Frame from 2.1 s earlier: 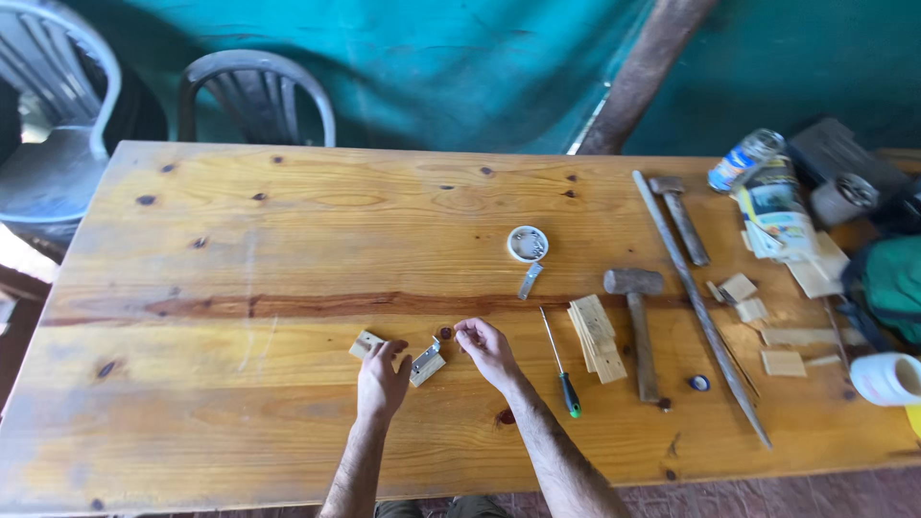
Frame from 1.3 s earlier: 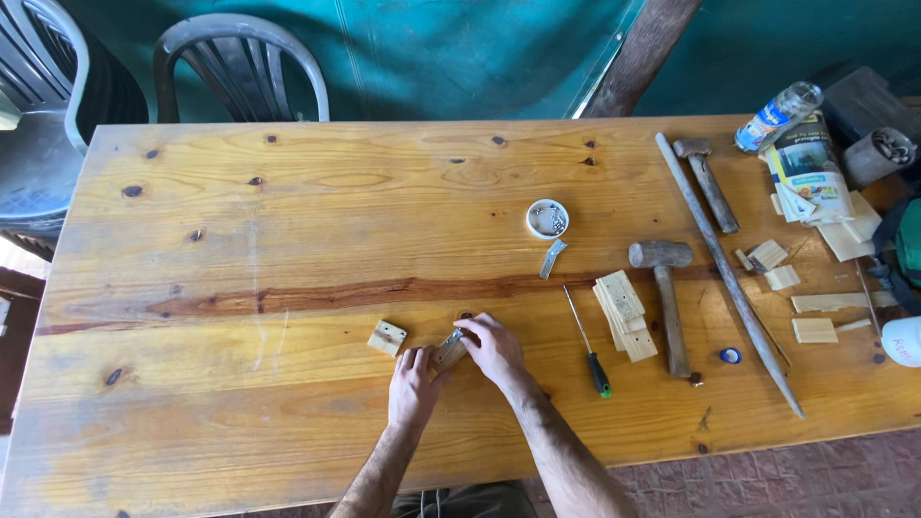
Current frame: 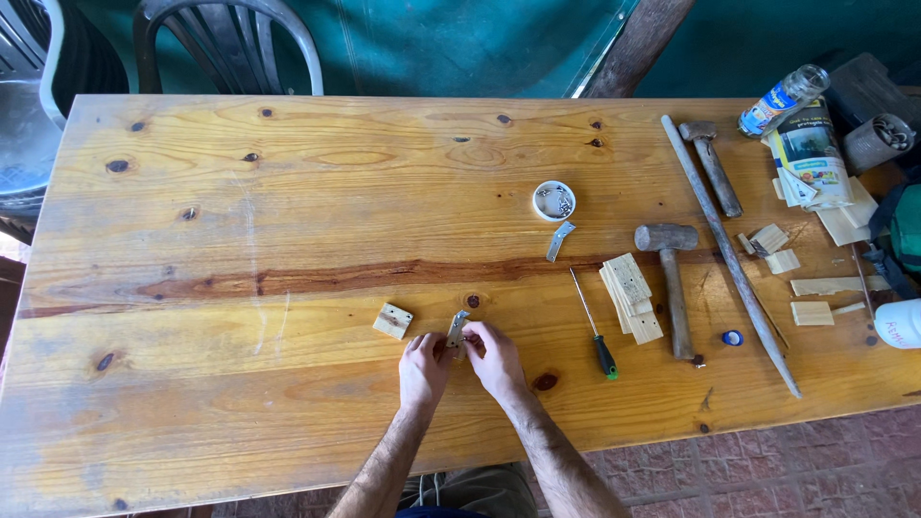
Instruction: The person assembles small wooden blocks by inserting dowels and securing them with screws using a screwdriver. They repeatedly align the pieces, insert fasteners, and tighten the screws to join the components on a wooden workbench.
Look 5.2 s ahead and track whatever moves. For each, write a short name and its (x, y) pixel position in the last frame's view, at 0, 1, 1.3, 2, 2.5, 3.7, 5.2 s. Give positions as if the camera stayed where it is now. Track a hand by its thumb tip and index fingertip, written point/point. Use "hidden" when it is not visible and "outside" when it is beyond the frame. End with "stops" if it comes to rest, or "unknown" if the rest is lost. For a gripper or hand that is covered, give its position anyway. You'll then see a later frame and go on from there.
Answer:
screwdriver with black and green handle: (596, 332) (596, 332) (596, 332) (596, 332) (596, 332) (596, 332) (519, 339)
left hand: (456, 350)/(445, 336) (452, 350)/(446, 340) (451, 350)/(446, 339) (450, 350)/(446, 339) (450, 349)/(446, 339) (453, 351)/(444, 332) (465, 349)/(467, 305)
right hand: (463, 342)/(462, 328) (451, 344)/(448, 340) (450, 344)/(452, 341) (451, 345)/(449, 342) (449, 344)/(450, 341) (454, 338)/(457, 331) (531, 349)/(525, 326)

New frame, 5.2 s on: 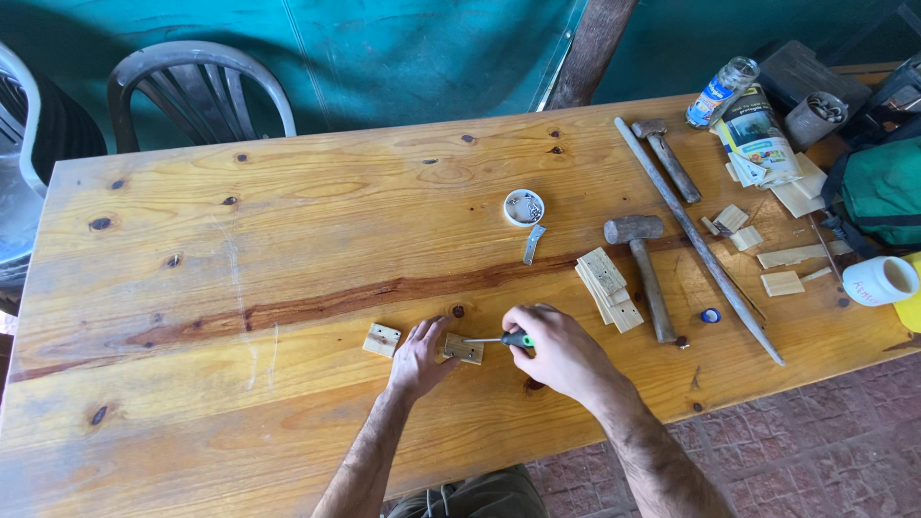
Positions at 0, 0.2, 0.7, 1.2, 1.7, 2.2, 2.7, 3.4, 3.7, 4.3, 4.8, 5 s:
wooden block with metal angle bracket: (462, 350) (464, 348) (462, 346) (459, 347) (460, 346) (451, 352) stops
screwdriver with black and green handle: (499, 340) (489, 343) (482, 349) (476, 351) (470, 352) (451, 355) hidden hidden hidden hidden hidden hidden
left hand: (456, 362)/(452, 319) (457, 360)/(457, 332) (457, 360)/(453, 353) (460, 357)/(455, 352) (460, 358)/(453, 353) (459, 358)/(453, 354) (457, 359)/(448, 353) (460, 357)/(449, 352) (461, 359)/(451, 351) (463, 357)/(449, 354) (461, 359)/(446, 350) (460, 361)/(446, 344)
right hand: (513, 348)/(504, 327) (500, 350)/(489, 326) (492, 353)/(479, 333) (486, 353)/(473, 334) (485, 354)/(464, 330) (473, 350)/(442, 334) (464, 359)/(441, 339) (460, 345)/(459, 348) (464, 345)/(461, 346) (461, 339)/(452, 338) (463, 341)/(446, 334) (471, 344)/(449, 335)

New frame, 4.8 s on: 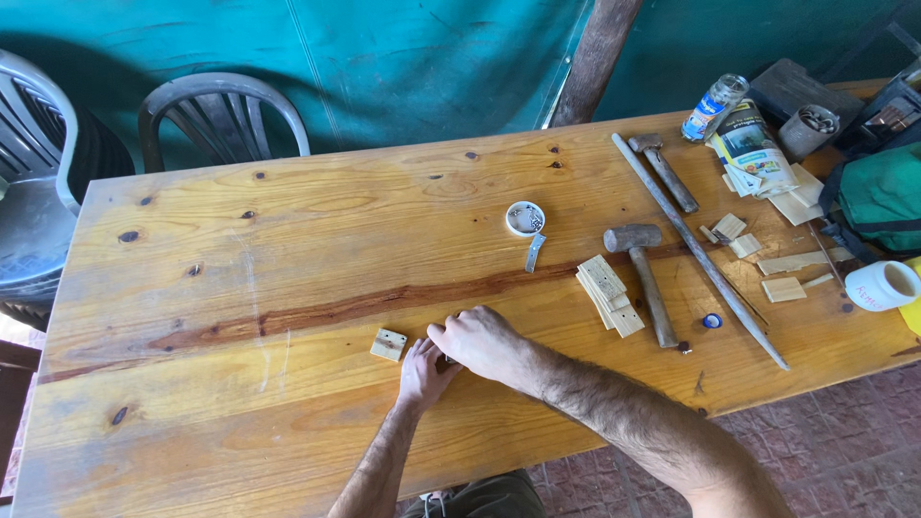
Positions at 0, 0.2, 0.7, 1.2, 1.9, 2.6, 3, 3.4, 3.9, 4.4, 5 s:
wooden block with metal angle bracket: (445, 361) (451, 358) (463, 350) (456, 343) (451, 342) (439, 352) stops
screwdriver with black and green handle: hidden hidden (467, 345) (461, 340) (472, 329) (493, 322) (497, 326) (495, 329) stops
left hand: (463, 365)/(448, 356) (462, 367)/(449, 351) (460, 366)/(448, 341) (453, 356)/(440, 337) (445, 351)/(433, 331) (430, 340)/(435, 328) (434, 342)/(437, 330) stops
right hand: (463, 343)/(446, 336) (471, 346)/(449, 337) (479, 335)/(469, 324) (472, 331)/(470, 318) (486, 326)/(483, 311) (496, 328)/(504, 316) (496, 336)/(511, 324) (497, 334)/(519, 332) (494, 346)/(499, 325) (492, 335)/(504, 333) (491, 339)/(502, 327)

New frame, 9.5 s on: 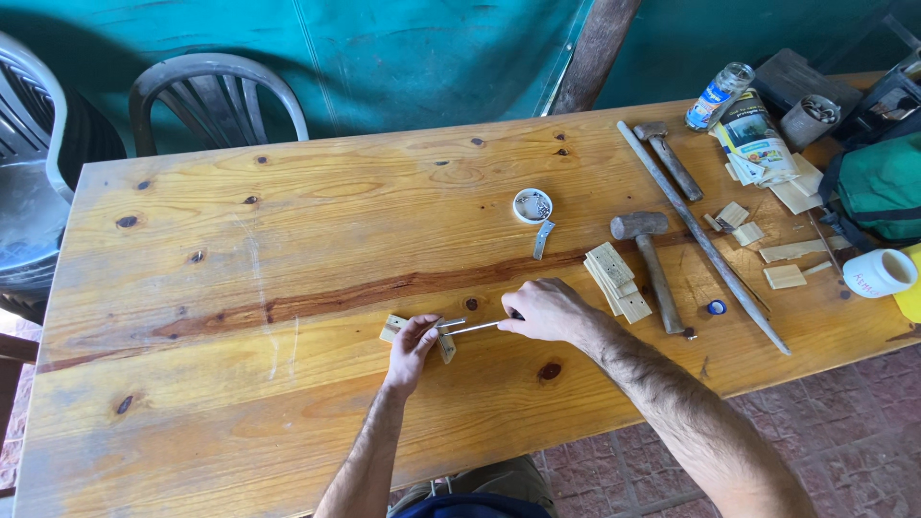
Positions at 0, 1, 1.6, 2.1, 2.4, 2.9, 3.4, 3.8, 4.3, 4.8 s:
wooden block with metal angle bracket: (446, 344) (436, 333) stops
left hand: (439, 328)/(440, 315) (441, 337)/(433, 311) (440, 339)/(432, 314) (442, 339)/(435, 315) (439, 338)/(434, 316) (439, 338)/(437, 319) (442, 340)/(440, 320) (444, 343)/(442, 323) (448, 347)/(447, 327) (441, 345)/(442, 326)
right hand: (503, 327)/(518, 320) (515, 325)/(524, 320) (514, 325)/(522, 321) (508, 325)/(519, 320) (506, 322)/(522, 313) (502, 325)/(513, 312) (499, 326)/(520, 318) (506, 338)/(526, 327) (506, 331)/(534, 345) (512, 342)/(519, 324)

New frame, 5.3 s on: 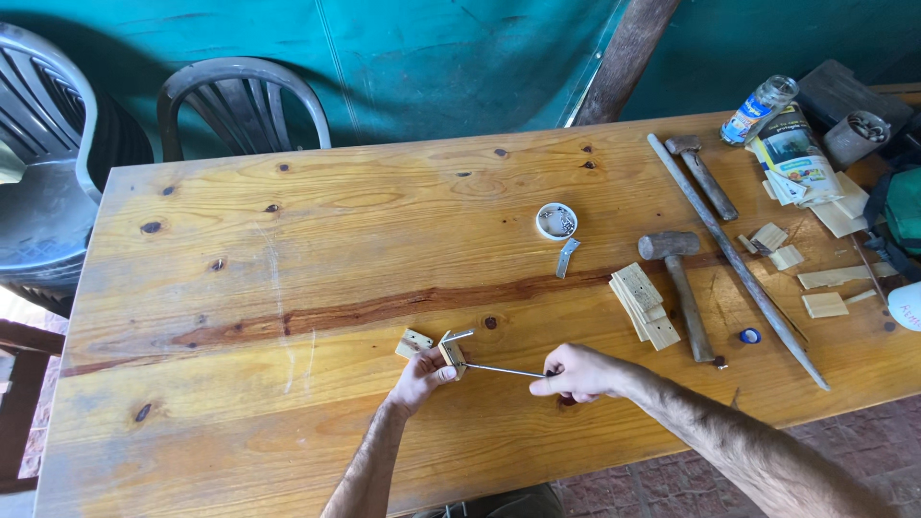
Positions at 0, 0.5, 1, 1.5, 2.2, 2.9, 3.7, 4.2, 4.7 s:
right hand: (530, 392)/(549, 390) (533, 378)/(550, 370) (541, 394)/(551, 386) (529, 372)/(546, 397) (539, 382)/(546, 369) (545, 387)/(551, 366) (538, 382)/(559, 366) (531, 369)/(554, 389) (544, 379)/(550, 362)

